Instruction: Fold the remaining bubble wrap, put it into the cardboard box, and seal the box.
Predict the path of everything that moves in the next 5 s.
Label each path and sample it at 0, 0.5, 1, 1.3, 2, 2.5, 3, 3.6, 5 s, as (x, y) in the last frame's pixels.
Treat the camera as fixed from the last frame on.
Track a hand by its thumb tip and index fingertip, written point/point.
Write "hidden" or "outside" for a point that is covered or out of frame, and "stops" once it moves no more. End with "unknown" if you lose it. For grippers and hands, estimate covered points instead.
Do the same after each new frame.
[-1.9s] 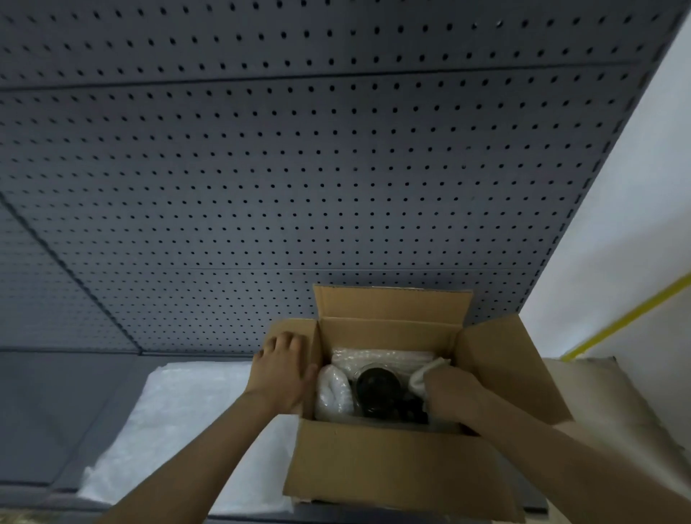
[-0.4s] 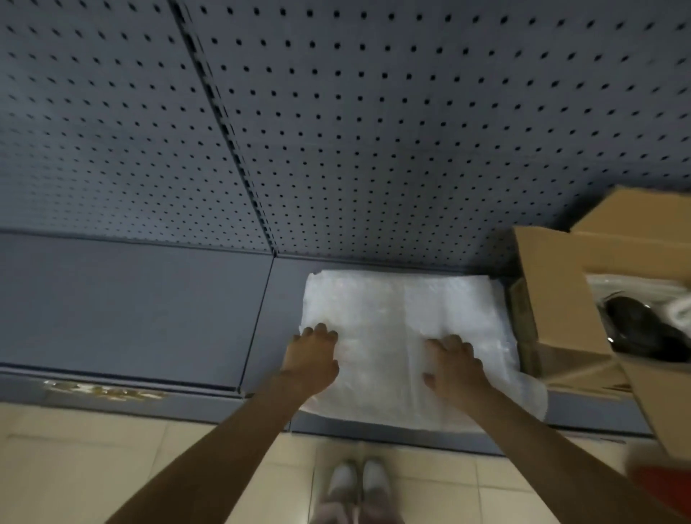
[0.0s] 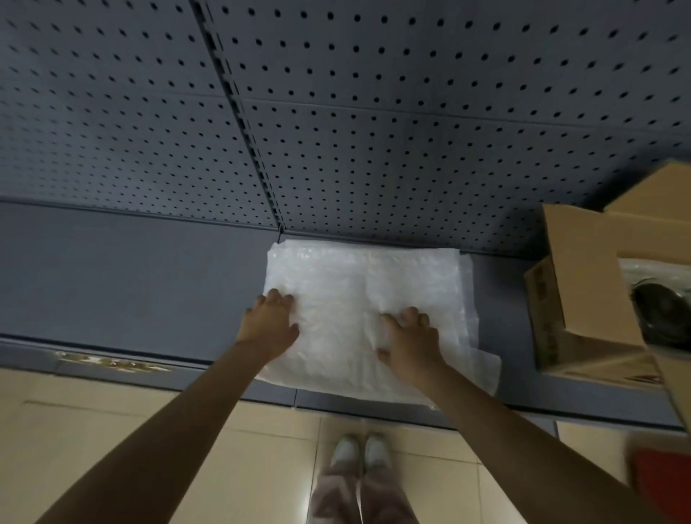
white bubble wrap sheet: (367, 322) (355, 322) (360, 328) (363, 330) (331, 294) (314, 285) (342, 314) outside outside
left hand: (297, 321)/(290, 300) (277, 313)/(257, 297) (284, 316)/(275, 305) (318, 298)/(323, 286) (325, 280)/(331, 274) (296, 296)/(300, 282) (246, 338)/(238, 247) (495, 241)/(557, 149) (669, 320)/outside
right hand: (376, 347)/(384, 311) (440, 326)/(464, 319) (438, 327)/(441, 321) (409, 313)/(407, 301) (359, 297)/(363, 294) (382, 313)/(374, 304) (438, 284)/(464, 220) outside outside

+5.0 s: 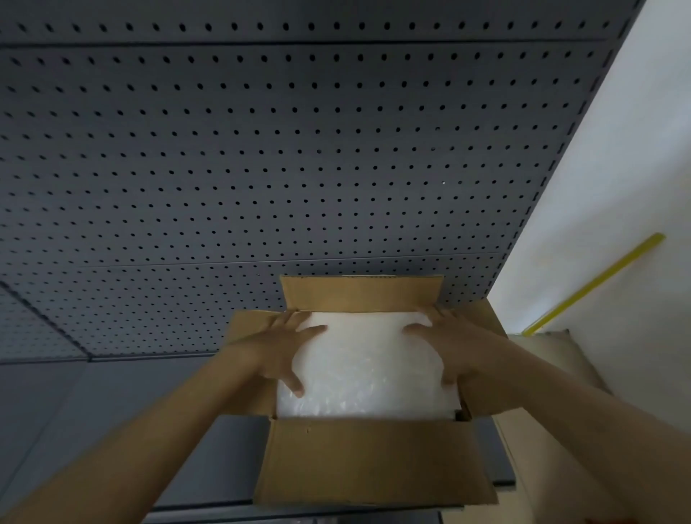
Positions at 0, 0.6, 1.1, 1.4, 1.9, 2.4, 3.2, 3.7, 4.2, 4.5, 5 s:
white bubble wrap sheet: (367, 365) (347, 348) (351, 347) (354, 349) (368, 399) (384, 434) outside stops
brown cardboard box: (369, 416) (369, 416) (369, 416) (369, 416) (369, 416) (366, 399) (361, 398) (363, 402) (369, 400) (370, 396) (364, 401)
left hand: (303, 389)/(325, 320) (302, 407)/(333, 343) (360, 415)/(363, 354) (360, 414)/(363, 353) (351, 404)/(358, 356) (354, 391)/(362, 348) (283, 340)/(287, 341) (310, 328)/(295, 305) (359, 469)/(351, 384) (322, 512)/(360, 409) (347, 384)/(327, 390)
right hand: (430, 382)/(403, 320) (420, 418)/(382, 344) (373, 411)/(377, 350) (371, 409)/(377, 349) (393, 377)/(396, 349) (453, 311)/(460, 324) (431, 367)/(432, 382) (427, 375)/(424, 372) (413, 392)/(423, 378) (413, 403)/(422, 365) (405, 370)/(418, 371)

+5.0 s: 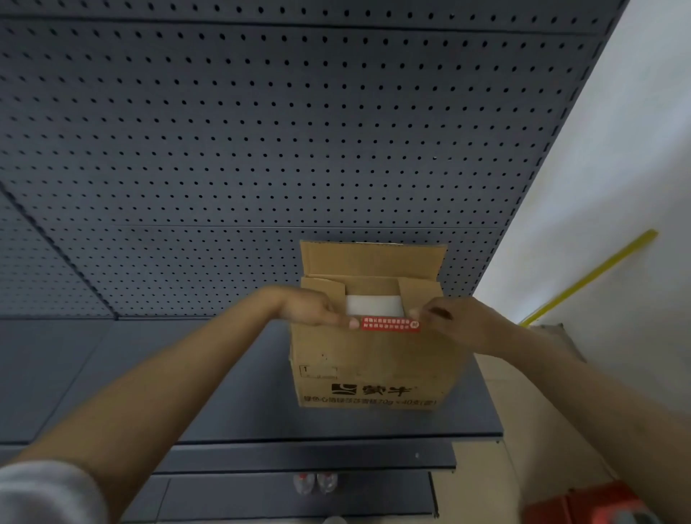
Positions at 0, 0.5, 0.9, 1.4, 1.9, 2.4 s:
left hand: (361, 323)/(341, 335) (345, 331)/(336, 306) (338, 326)/(360, 238) (349, 334)/(365, 278) (361, 316)/(361, 289) (371, 308)/(363, 291)
right hand: (411, 315)/(421, 322) (409, 332)/(424, 341) (402, 336)/(381, 272) (383, 307)/(381, 289) (397, 309)/(384, 290) (391, 311)/(388, 293)

